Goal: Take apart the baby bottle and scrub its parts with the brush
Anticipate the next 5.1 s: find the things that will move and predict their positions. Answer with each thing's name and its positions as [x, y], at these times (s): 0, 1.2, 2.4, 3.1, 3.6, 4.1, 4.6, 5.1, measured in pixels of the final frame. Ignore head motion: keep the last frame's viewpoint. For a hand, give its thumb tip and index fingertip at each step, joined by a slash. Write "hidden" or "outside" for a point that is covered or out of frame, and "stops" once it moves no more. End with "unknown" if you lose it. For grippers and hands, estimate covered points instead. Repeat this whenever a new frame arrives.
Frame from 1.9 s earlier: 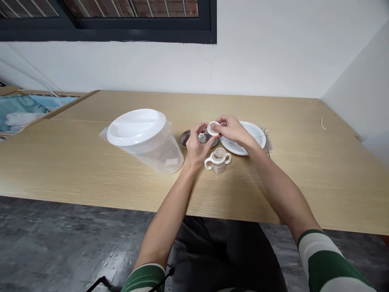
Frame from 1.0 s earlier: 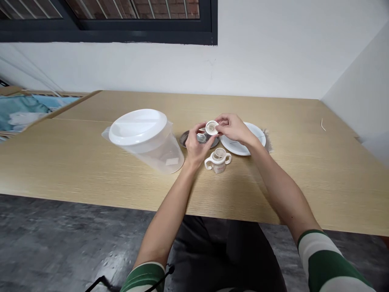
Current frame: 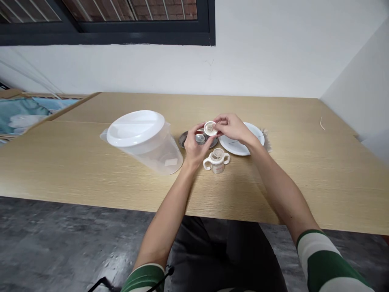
white bottle collar ring: [210, 128] [211, 128] [219, 148] [215, 153] [216, 157] [217, 158] [217, 159] [213, 158]
clear silicone nipple: [210, 128] [211, 128] [221, 146] [216, 150] [217, 152] [217, 153] hidden hidden
left hand: [215, 137]/[202, 125] [215, 138]/[202, 126] [195, 126]/[208, 130] [216, 161]/[224, 139] [217, 170]/[222, 155] [216, 170]/[218, 160] stops
right hand: [211, 127]/[211, 127] [211, 133]/[214, 125] [220, 154]/[216, 143] [217, 161]/[208, 151] [220, 162]/[208, 155] [226, 157]/[208, 159] [225, 158]/[210, 164] [215, 162]/[220, 161]

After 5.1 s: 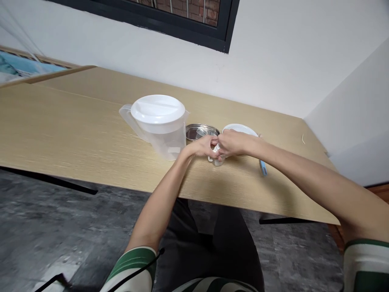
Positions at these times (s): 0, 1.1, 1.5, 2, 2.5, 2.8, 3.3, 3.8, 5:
left hand: [219, 160]/[220, 152] [224, 155]/[221, 136] [224, 157]/[221, 137] [226, 157]/[220, 138] [224, 156]/[220, 139] [225, 157]/[220, 140] [225, 160]/[219, 138] [226, 159]/[219, 141] [224, 163]/[219, 143]
right hand: [219, 153]/[224, 153] [215, 146]/[228, 146] [225, 155]/[217, 151] [223, 155]/[223, 154] [223, 156]/[223, 154] [226, 157]/[213, 152] [225, 156]/[220, 154] [223, 155]/[220, 153] [226, 157]/[219, 151]

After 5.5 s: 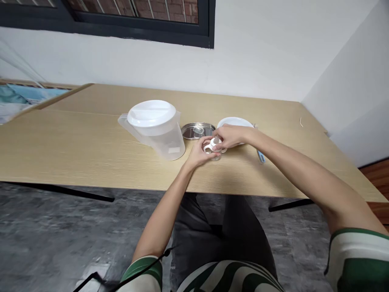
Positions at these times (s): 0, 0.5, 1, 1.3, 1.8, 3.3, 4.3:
clear bottle cap: [199, 130] [199, 130] [197, 128] [203, 117] [219, 132] [216, 140] [215, 139]
left hand: [221, 155]/[214, 138] [220, 155]/[213, 138] [219, 155]/[212, 137] [220, 155]/[213, 137] [220, 155]/[213, 137] [221, 150]/[216, 143] [196, 133]/[196, 142]
right hand: [215, 148]/[217, 142] [210, 128]/[208, 121] [196, 135]/[195, 127] [202, 125]/[201, 112] [220, 140]/[213, 135] [219, 149]/[215, 144] [269, 110]/[270, 119]

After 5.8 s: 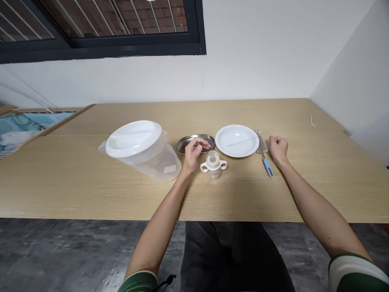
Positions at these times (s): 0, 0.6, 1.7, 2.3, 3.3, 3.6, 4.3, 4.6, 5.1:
clear bottle cap: [213, 157] [213, 157] [214, 156] hidden hidden [228, 131] [243, 148] [243, 148] [234, 143]
left hand: [203, 147]/[207, 146] [224, 172]/[222, 165] [223, 174]/[220, 168] [219, 173]/[215, 168] [218, 173]/[222, 169] [219, 174]/[220, 168] [220, 173]/[223, 167] stops
right hand: [271, 138]/[275, 144] [271, 138]/[275, 144] [270, 133]/[273, 143] [204, 154]/[214, 153] [207, 156]/[214, 158] [229, 122]/[229, 122] [236, 148]/[241, 147] [237, 147]/[241, 148] [230, 149]/[231, 144]

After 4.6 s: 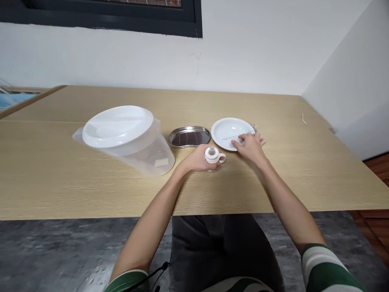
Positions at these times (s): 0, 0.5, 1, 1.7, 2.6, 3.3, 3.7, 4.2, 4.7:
white bottle collar ring: [211, 154] [211, 154] [216, 153] [216, 154] [223, 145] [225, 145] [228, 145] [246, 130] [235, 142]
clear silicone nipple: [211, 151] [211, 151] [216, 150] [217, 151] [224, 140] [226, 143] [228, 144] [246, 129] [235, 139]
clear bottle cap: [240, 141] [235, 134] stops
left hand: [218, 166]/[219, 159] [219, 166]/[218, 160] [219, 167]/[223, 159] [222, 167]/[222, 160] [228, 168]/[227, 150] [225, 150]/[222, 155] [224, 148]/[221, 152] stops
right hand: [233, 141]/[237, 142] [228, 142]/[229, 138] [209, 159]/[217, 152] [214, 164]/[216, 141] [228, 147]/[224, 131] [231, 144]/[230, 138] [234, 141]/[237, 143] [251, 129]/[253, 132] [234, 143]/[235, 142]

